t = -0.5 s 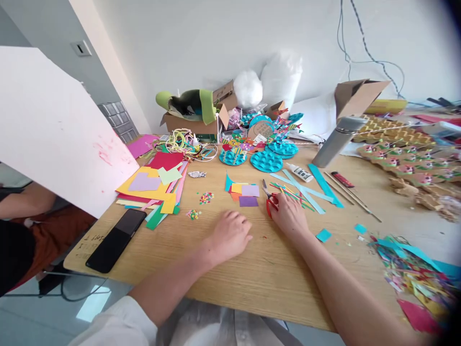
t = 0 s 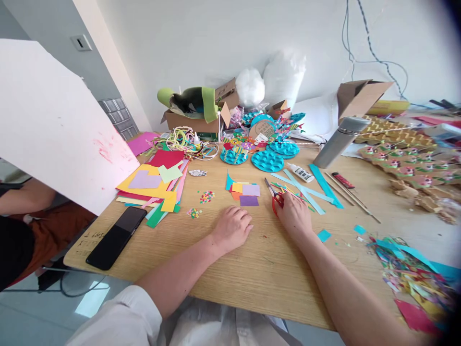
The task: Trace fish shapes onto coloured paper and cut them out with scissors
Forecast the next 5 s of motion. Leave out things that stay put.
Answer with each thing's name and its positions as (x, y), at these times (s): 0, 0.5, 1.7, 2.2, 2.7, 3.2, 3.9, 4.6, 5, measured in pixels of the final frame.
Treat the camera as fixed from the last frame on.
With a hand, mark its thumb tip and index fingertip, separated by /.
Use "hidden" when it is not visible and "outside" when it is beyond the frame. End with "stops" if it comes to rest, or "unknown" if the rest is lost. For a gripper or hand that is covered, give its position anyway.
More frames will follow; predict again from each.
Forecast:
red-handled scissors: (274, 196) (273, 198) (255, 193) (257, 187) (257, 213) (255, 210) (261, 205) (253, 212) (253, 212)
dark purple paper piece: (249, 201) (249, 201) (249, 201) (249, 201) (246, 210) (244, 213) (243, 215) stops
small lavender paper piece: (251, 189) (251, 189) (249, 191) (243, 192) (238, 193) stops
left hand: (251, 226)/(251, 222) (249, 221)/(249, 213) (249, 222)/(248, 212) (249, 223)/(248, 214) (249, 224)/(245, 218) (251, 229)/(247, 227) (238, 217)/(241, 215) (239, 221)/(236, 214) (238, 222)/(236, 214)
right hand: (278, 199)/(280, 203) (272, 201)/(273, 203) (259, 194)/(256, 193) (253, 190)/(256, 190) (259, 212)/(256, 214) (258, 212)/(250, 206) (260, 207)/(258, 204) (253, 217)/(251, 212) (254, 217)/(252, 214)

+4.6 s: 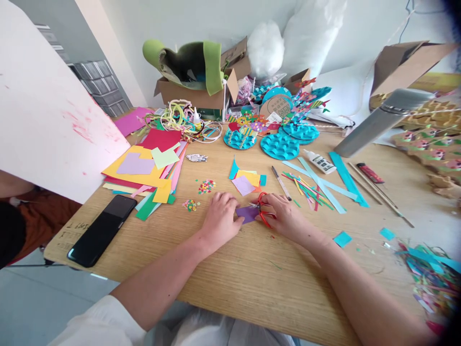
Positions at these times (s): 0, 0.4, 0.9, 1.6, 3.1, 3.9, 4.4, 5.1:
red-handled scissors: (259, 208) (260, 207) (259, 209) (258, 211) (276, 201) (275, 202) (271, 202) (259, 203)
left hand: (242, 217)/(240, 209) (242, 217)/(240, 209) (241, 217)/(240, 210) (241, 217)/(243, 213) (243, 213)/(247, 208) (237, 208)/(245, 201) (232, 211)/(243, 197) (231, 211)/(243, 200)
right hand: (260, 213)/(257, 208) (261, 213)/(259, 210) (264, 213)/(259, 211) (264, 215)/(259, 213) (261, 206)/(267, 204) (267, 200)/(273, 201) (267, 203)/(269, 200) (260, 207)/(259, 211)

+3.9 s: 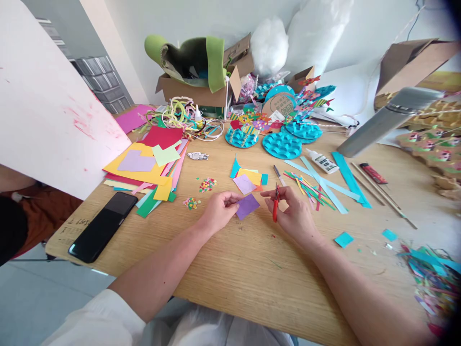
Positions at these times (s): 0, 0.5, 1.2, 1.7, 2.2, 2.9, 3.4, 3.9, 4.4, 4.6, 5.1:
red-handled scissors: (276, 201) (272, 201) (260, 202) (257, 201) (259, 202) (263, 200) (261, 195) (263, 202) (261, 206) (271, 203) (279, 199)
dark purple paper piece: (247, 206) (243, 210) (243, 211) (244, 210) (245, 214) (246, 229) (246, 229) (243, 225) (241, 222) (240, 211) (231, 191)
small lavender paper piece: (244, 184) (244, 184) (243, 183) (243, 188) (245, 200) (249, 213) (249, 212) (246, 205) (246, 202) (251, 200) (251, 200)
small yellow paper piece: (253, 177) (253, 177) (253, 177) (253, 177) (253, 177) (246, 194) (246, 197) (244, 191) (245, 184) stops
left hand: (238, 207)/(246, 200) (233, 210)/(244, 195) (231, 210)/(244, 198) (232, 209)/(245, 197) (232, 211)/(246, 201) (238, 220)/(249, 219) (237, 221)/(248, 221) (234, 217)/(246, 211) (232, 215)/(245, 208) (229, 208)/(242, 199) (233, 198)/(234, 190)
right hand: (269, 199)/(274, 200) (269, 202)/(270, 199) (261, 206)/(260, 210) (258, 205)/(257, 207) (260, 204)/(257, 204) (264, 202)/(261, 199) (264, 198)/(261, 198) (266, 207)/(263, 200) (265, 213)/(261, 207) (270, 207)/(268, 201) (265, 200)/(268, 197)

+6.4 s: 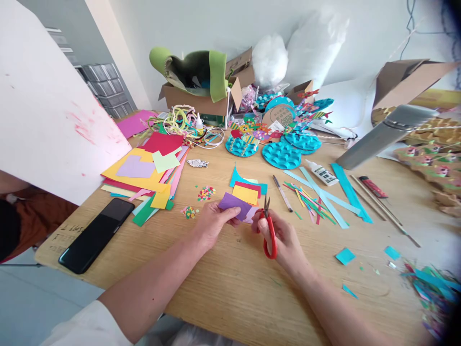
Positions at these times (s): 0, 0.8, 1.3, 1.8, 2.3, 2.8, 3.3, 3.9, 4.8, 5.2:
red-handled scissors: (267, 223) (254, 235) stops
right hand: (255, 220)/(257, 228) (238, 233)/(251, 247) (239, 232)/(248, 248) stops

